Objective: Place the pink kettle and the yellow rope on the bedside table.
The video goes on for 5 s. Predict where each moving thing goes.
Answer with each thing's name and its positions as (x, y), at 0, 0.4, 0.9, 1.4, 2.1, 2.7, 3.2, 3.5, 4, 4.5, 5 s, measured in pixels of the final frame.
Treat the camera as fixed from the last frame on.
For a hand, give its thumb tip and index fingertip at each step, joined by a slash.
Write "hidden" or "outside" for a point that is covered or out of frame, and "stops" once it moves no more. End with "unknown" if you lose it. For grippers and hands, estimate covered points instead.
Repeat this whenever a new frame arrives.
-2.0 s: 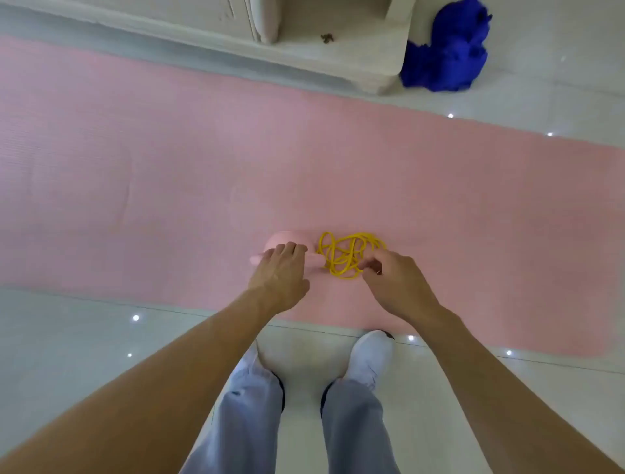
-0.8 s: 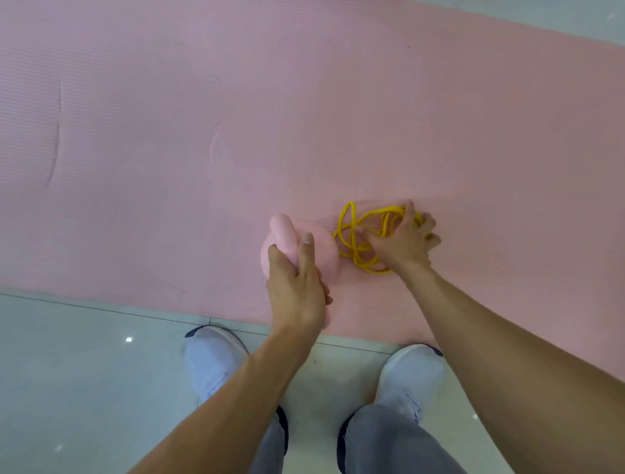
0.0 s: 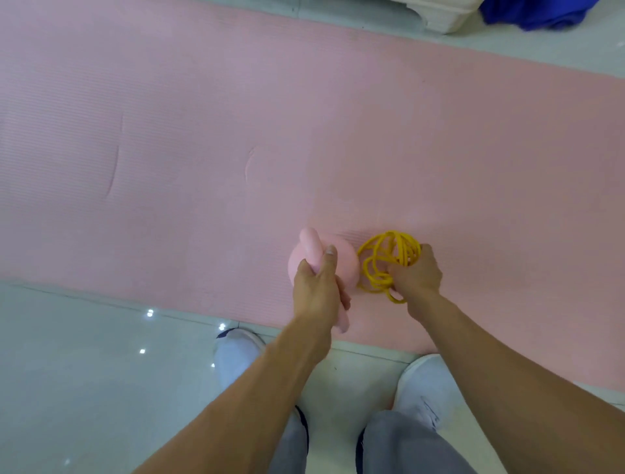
pink kettlebell: (324, 264) (290, 307) hidden hidden hidden hidden hidden hidden hidden hidden hidden
coiled yellow rope: (389, 260) (419, 257) hidden hidden hidden hidden hidden hidden hidden hidden hidden
left hand: (328, 246)/(332, 266) (292, 252)/(293, 284) unknown
right hand: (384, 265)/(403, 255) (399, 251)/(425, 233) unknown

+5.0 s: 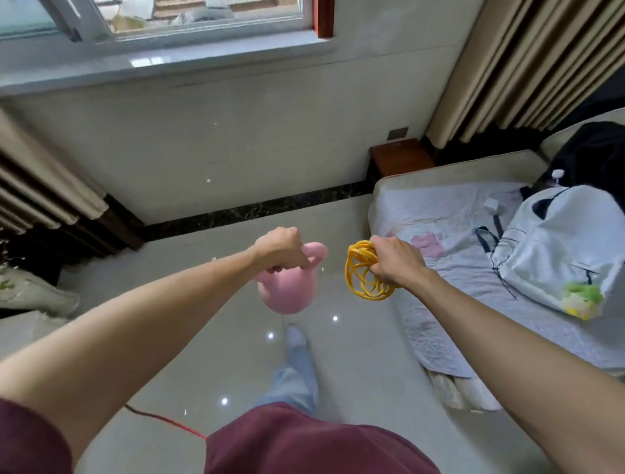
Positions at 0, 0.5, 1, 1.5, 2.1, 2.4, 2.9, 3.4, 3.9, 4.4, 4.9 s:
pink kettlebell: (289, 285) (312, 189) (330, 152) (345, 139) (354, 162) (355, 183) (353, 202) stops
coiled yellow rope: (367, 271) (367, 180) (379, 130) (380, 115) (382, 142) (373, 172) (367, 186) (366, 187) (369, 180) (401, 155) (403, 150)
left hand: (302, 265)/(292, 264) (326, 159)/(318, 157) (345, 118)/(339, 119) (360, 105)/(356, 110) (362, 143)/(359, 147) (360, 169)/(360, 172) (355, 191)/(356, 193) (356, 193)/(358, 195) (363, 186)/(362, 189) (392, 149)/(395, 152) (389, 142)/(390, 145)
right hand: (377, 262)/(377, 253) (377, 171)/(380, 165) (386, 123)/(388, 117) (388, 106)/(391, 104) (388, 132)/(392, 132) (380, 163)/(382, 162) (375, 177)/(375, 177) (373, 177)/(375, 177) (375, 173)/(378, 172) (404, 149)/(413, 153) (413, 147)/(417, 148)

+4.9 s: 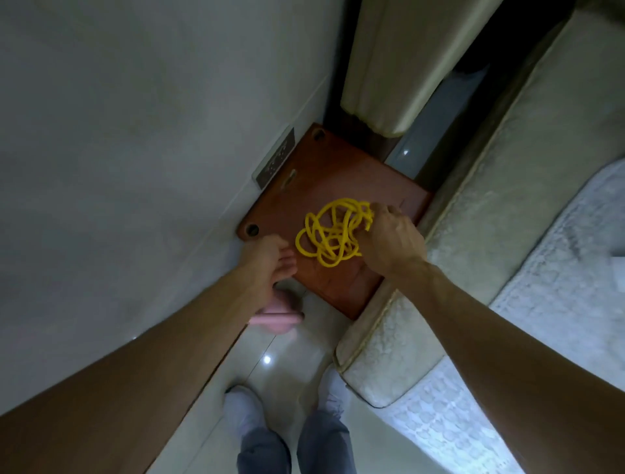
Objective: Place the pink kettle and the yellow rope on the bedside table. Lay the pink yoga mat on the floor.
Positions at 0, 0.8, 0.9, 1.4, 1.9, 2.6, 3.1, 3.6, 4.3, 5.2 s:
coiled yellow rope: (334, 232) (346, 250) (347, 252) (354, 263) (354, 263) hidden hidden hidden hidden hidden

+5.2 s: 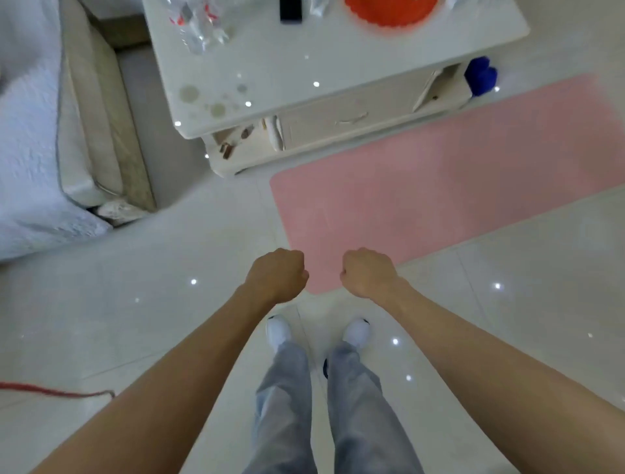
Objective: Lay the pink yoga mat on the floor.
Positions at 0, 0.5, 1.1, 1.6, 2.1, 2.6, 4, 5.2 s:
pink yoga mat: (449, 181) (449, 181) (449, 181) (340, 228) (374, 203) (479, 191) (581, 233) outside
left hand: (299, 265)/(294, 268) (298, 280)/(296, 286) (300, 287)/(298, 290) (292, 279)/(292, 283) (310, 256)/(313, 233) (366, 237)/(379, 220) (501, 231)/(498, 242) outside
right hand: (346, 267)/(349, 264) (327, 280)/(325, 280) (311, 291)/(313, 282) (315, 296)/(314, 291) (347, 252)/(344, 251) (446, 264)/(440, 254) outside/(611, 372) outside

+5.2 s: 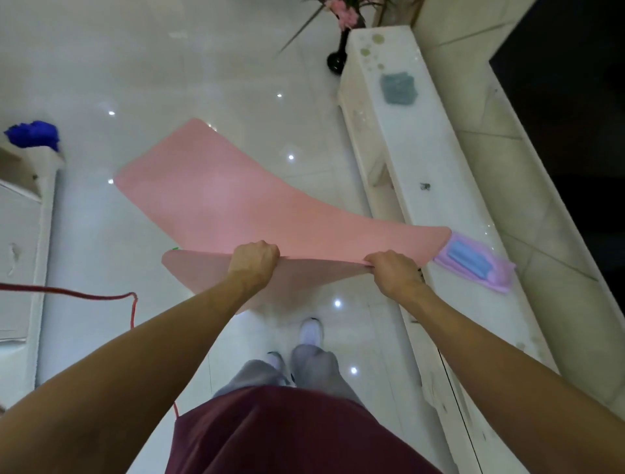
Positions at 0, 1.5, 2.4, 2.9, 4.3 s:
pink yoga mat: (269, 217) (346, 341) (362, 444) outside outside
left hand: (264, 258)/(266, 260) outside outside outside outside
right hand: (380, 269)/(370, 271) outside outside outside outside

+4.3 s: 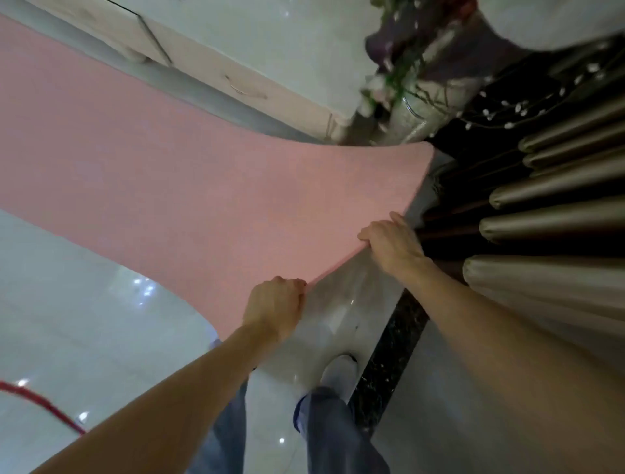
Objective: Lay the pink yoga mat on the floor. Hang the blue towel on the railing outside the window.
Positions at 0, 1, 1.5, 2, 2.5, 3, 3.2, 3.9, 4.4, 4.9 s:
pink yoga mat: (186, 181) (181, 230) stops
left hand: (297, 290)/(295, 302) (336, 293)/(336, 293) (231, 224)/(228, 222) unknown
right hand: (381, 238)/(364, 243) (393, 279)/(388, 273) (344, 214)/(343, 218) outside unknown

